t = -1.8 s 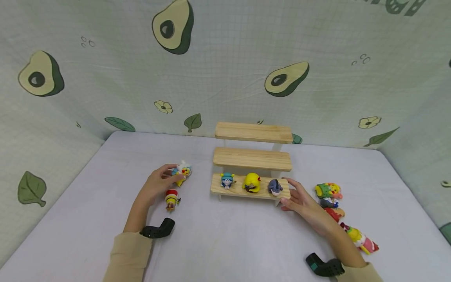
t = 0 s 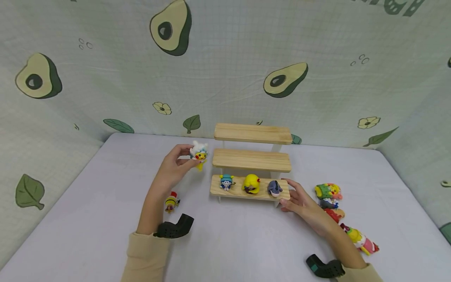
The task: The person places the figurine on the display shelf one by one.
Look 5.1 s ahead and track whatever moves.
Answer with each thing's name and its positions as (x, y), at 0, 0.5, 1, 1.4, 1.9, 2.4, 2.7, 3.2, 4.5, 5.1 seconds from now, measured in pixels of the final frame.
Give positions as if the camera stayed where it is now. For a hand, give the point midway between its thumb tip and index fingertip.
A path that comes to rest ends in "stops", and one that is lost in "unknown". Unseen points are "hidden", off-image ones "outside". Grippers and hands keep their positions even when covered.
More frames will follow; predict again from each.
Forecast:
yellow figurine with white fluffy hat: (199, 154) (212, 150) (225, 151) stops
left hand: (196, 155) (209, 151) (222, 151) (226, 150) (226, 149) (226, 150) (227, 151) (229, 152) (213, 152) (184, 173)

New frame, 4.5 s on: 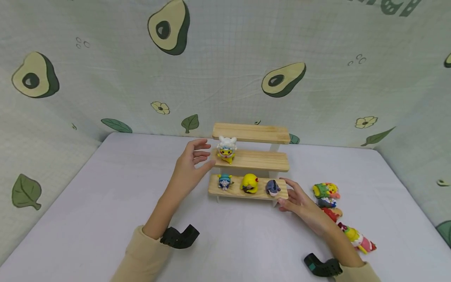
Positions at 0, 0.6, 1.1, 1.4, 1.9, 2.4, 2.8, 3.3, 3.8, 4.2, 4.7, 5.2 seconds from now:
SpongeBob figurine with crown and red cape: (168, 199) (168, 199) (168, 199) (168, 199) (171, 201) (170, 198) (169, 193) (169, 191) (169, 189) (171, 186) (185, 176) (209, 166)
left hand: (211, 152) (182, 173) (167, 193) (167, 202) (167, 207) (168, 202) (168, 197) (169, 195) (168, 194) (172, 190) (185, 180) (209, 168)

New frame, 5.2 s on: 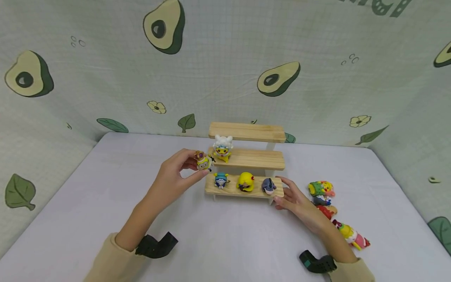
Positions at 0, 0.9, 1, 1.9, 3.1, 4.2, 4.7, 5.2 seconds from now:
SpongeBob figurine with crown and red cape: (204, 161) (244, 139) (246, 139) (249, 150) (248, 152) stops
left hand: (205, 166) (248, 139) (251, 139) (253, 151) (251, 153) (246, 146) (225, 153) (210, 159)

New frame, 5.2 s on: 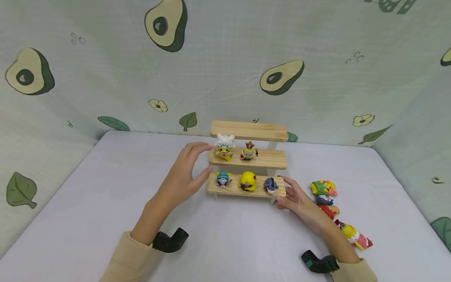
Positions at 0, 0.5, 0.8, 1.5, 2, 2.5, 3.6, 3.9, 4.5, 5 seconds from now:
left hand: (212, 158) (210, 169) (212, 178) (215, 183) stops
right hand: (280, 188) (280, 187) (280, 187) (280, 188) (281, 188) (289, 186) (329, 192) (329, 197) (323, 202) (324, 203)

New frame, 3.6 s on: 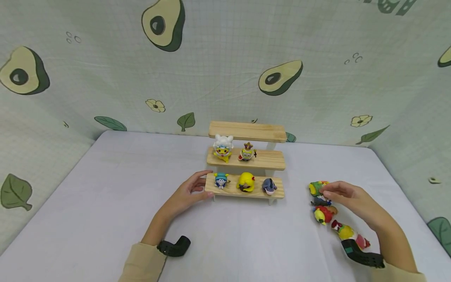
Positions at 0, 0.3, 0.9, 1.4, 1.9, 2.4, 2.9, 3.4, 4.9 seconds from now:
dark gray Kuromi figurine: (321, 201) (321, 201) (324, 200) (324, 201) (323, 200) (321, 192) (314, 184) (297, 179) (275, 153)
right hand: (327, 193) (327, 197) (321, 202) (322, 203) (323, 202) (322, 194) (316, 183) (302, 180) (277, 151)

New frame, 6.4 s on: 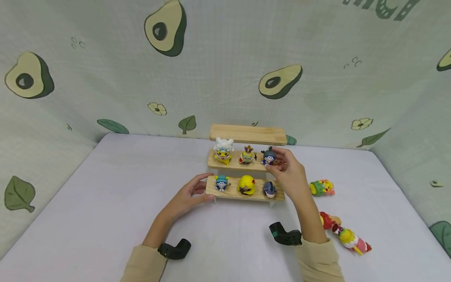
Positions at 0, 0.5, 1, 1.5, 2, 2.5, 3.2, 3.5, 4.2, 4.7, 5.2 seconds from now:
right hand: (273, 159) (273, 158) (273, 157) (273, 157) (275, 156) (301, 149) (329, 179) (333, 199) (329, 225) stops

